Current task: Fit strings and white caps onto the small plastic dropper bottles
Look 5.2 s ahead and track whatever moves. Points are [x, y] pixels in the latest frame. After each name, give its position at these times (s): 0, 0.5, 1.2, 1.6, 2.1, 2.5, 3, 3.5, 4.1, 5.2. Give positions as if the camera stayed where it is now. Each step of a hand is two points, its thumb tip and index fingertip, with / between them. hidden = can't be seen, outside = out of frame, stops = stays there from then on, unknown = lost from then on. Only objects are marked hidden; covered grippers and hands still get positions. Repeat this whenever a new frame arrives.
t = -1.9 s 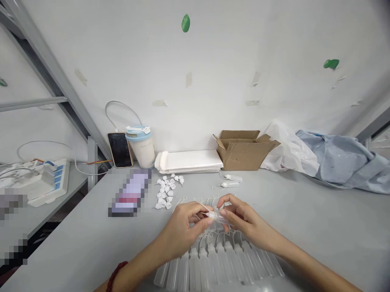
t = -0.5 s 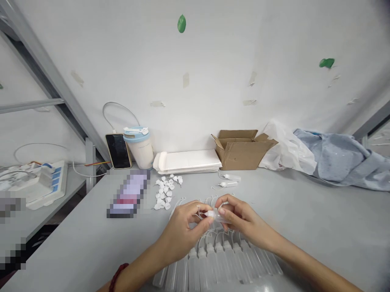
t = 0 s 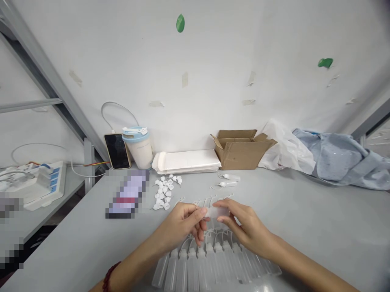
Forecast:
small translucent dropper bottle with string: [216, 213] [218, 216] [215, 212] [217, 210] [231, 185] [231, 182] stops
small translucent dropper bottle with string: hidden hidden hidden hidden [236, 216] [236, 216] [236, 216] [237, 214] [227, 207] [219, 217]
small white cap: [207, 213] [210, 218] [206, 212] [207, 211] [223, 184] [224, 181] [222, 177] stops
small white cap: hidden hidden hidden hidden hidden [167, 206] [167, 204] [171, 198] [195, 207] [210, 215]
left hand: [210, 208]/[207, 230] [210, 222]/[215, 224] [210, 209]/[209, 229] [210, 213]/[212, 219] [174, 181]/[175, 184] [164, 198]/[167, 197] [163, 205]/[170, 204] [172, 200]/[173, 202] [200, 211]/[193, 209] [210, 216]/[210, 219]
right hand: [220, 217]/[213, 209] [220, 205]/[233, 222] [222, 214]/[214, 208] [222, 208]/[215, 211] [234, 185]/[230, 184] [233, 184]/[233, 183] [233, 196]/[238, 203] [237, 211]/[249, 216] [224, 206]/[225, 207] [218, 211]/[213, 213]

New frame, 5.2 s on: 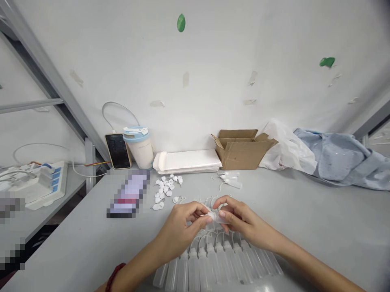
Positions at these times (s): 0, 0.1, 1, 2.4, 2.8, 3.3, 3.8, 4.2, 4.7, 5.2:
small translucent dropper bottle with string: [220, 217] [220, 218] [219, 222] [215, 212] [217, 212] [216, 213] [225, 190] [230, 186] stops
small white cap: [211, 215] [211, 216] [211, 219] [205, 212] [207, 213] [207, 215] [218, 190] [222, 187] stops
small white cap: [175, 200] [175, 200] [175, 200] [175, 200] [175, 200] [175, 200] [177, 199] [177, 198] [176, 196] [189, 201]
left hand: [211, 216]/[212, 219] [211, 218]/[211, 219] [213, 221]/[214, 229] [208, 215]/[207, 227] [209, 210]/[208, 234] [208, 217]/[206, 231] [187, 199]/[190, 204] [177, 199]/[181, 199] [175, 198]/[178, 197] [192, 204]/[193, 200]
right hand: [219, 211]/[214, 213] [219, 211]/[215, 213] [218, 215]/[214, 215] [220, 209]/[217, 218] [221, 212]/[214, 212] [221, 208]/[221, 221] [233, 183]/[230, 192] [231, 185]/[232, 185] [236, 191]/[240, 195] [233, 213]/[245, 216]

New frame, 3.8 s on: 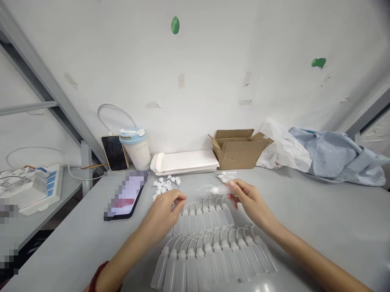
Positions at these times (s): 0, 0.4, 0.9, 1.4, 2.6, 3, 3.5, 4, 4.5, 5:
small translucent dropper bottle with string: [228, 215] [228, 215] [228, 215] [228, 212] [212, 212] [214, 213] stops
small white cap: [174, 200] [175, 199] [174, 197] [187, 202] [202, 207] [205, 211] stops
left hand: [185, 200]/[187, 204] [174, 200]/[179, 200] [173, 199]/[176, 198] [189, 205]/[190, 200] [203, 209]/[204, 205] [205, 209]/[205, 209] [205, 216]/[210, 212] [207, 214]/[203, 227] [206, 209]/[203, 229] [206, 207]/[205, 230]
right hand: [230, 182]/[227, 192] [228, 185]/[230, 184] [233, 190]/[237, 194] [231, 212]/[242, 215] [214, 209]/[221, 226] [216, 209]/[216, 224] [217, 206]/[221, 221] [215, 209]/[216, 223] [216, 208]/[211, 218] [217, 208]/[213, 212]

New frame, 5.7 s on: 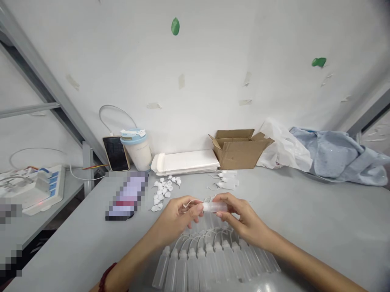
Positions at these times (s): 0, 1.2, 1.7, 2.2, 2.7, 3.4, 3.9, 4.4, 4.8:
small translucent dropper bottle with string: [214, 208] [217, 213] [217, 209] [228, 188] [233, 189] stops
small white cap: [205, 207] [207, 215] [209, 211] [221, 187] [225, 189] stops
small white cap: hidden hidden hidden [169, 195] [171, 195] [187, 198] [201, 210] [208, 221] [208, 219]
left hand: [203, 205]/[205, 208] [208, 216]/[209, 228] [201, 214]/[208, 207] [165, 196]/[171, 198] [170, 195]/[174, 196] [189, 199]/[192, 196] [204, 214]/[205, 209] [209, 223]/[211, 229] [210, 222]/[213, 224]
right hand: [218, 211]/[214, 207] [217, 212]/[217, 216] [219, 201]/[220, 211] [231, 189]/[232, 188] [233, 189]/[232, 187] [222, 207]/[233, 213] [216, 209]/[218, 224] [213, 214]/[229, 232] [214, 208]/[217, 222]

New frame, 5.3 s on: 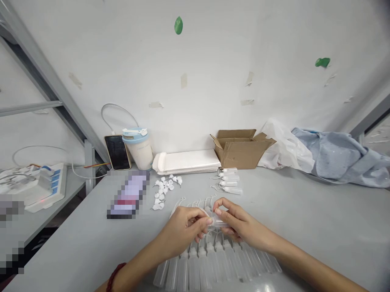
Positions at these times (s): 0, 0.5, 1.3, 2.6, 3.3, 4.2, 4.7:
small translucent dropper bottle with string: [218, 223] [219, 220] [219, 220] [219, 218] [219, 219] [218, 215] [218, 214]
small white cap: [210, 221] [210, 219] [210, 219] [211, 217] [210, 217] [210, 213] [208, 212]
left hand: [211, 219]/[210, 234] [214, 223]/[216, 219] [212, 223]/[214, 218] [212, 213]/[211, 233] [213, 216]/[213, 232] [210, 216]/[213, 212] [210, 212]/[207, 228]
right hand: [216, 208]/[218, 216] [217, 205]/[220, 214] [216, 205]/[220, 215] [218, 206]/[219, 214] [217, 206]/[219, 214] [217, 210]/[221, 211] [221, 217]/[214, 209]

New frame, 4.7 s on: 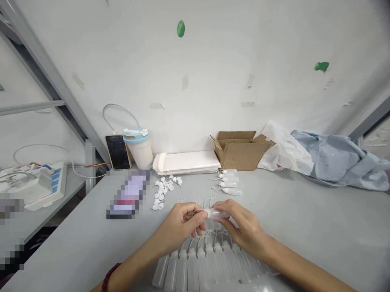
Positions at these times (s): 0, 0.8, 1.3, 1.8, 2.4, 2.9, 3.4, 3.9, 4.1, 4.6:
small translucent dropper bottle with string: [218, 214] [223, 220] [232, 196] [235, 194] stops
small white cap: [207, 213] [214, 220] [223, 195] [228, 192] stops
small white cap: hidden hidden hidden hidden hidden [167, 206] [196, 204] [205, 208] stops
left hand: [209, 212]/[206, 228] [210, 225]/[212, 231] [168, 187]/[170, 189] [156, 195]/[161, 194] [161, 203]/[161, 209] [162, 205]/[163, 209] [197, 203]/[196, 205] [205, 207]/[206, 207] [208, 210]/[207, 209] [205, 208]/[206, 203]
right hand: [220, 217]/[213, 210] [218, 225]/[216, 223] [231, 198]/[231, 197] [235, 195]/[240, 194] [220, 215]/[217, 221] [218, 217]/[220, 226] [218, 222]/[209, 223] [216, 236]/[214, 242] [215, 235]/[214, 242] [218, 216]/[219, 227]

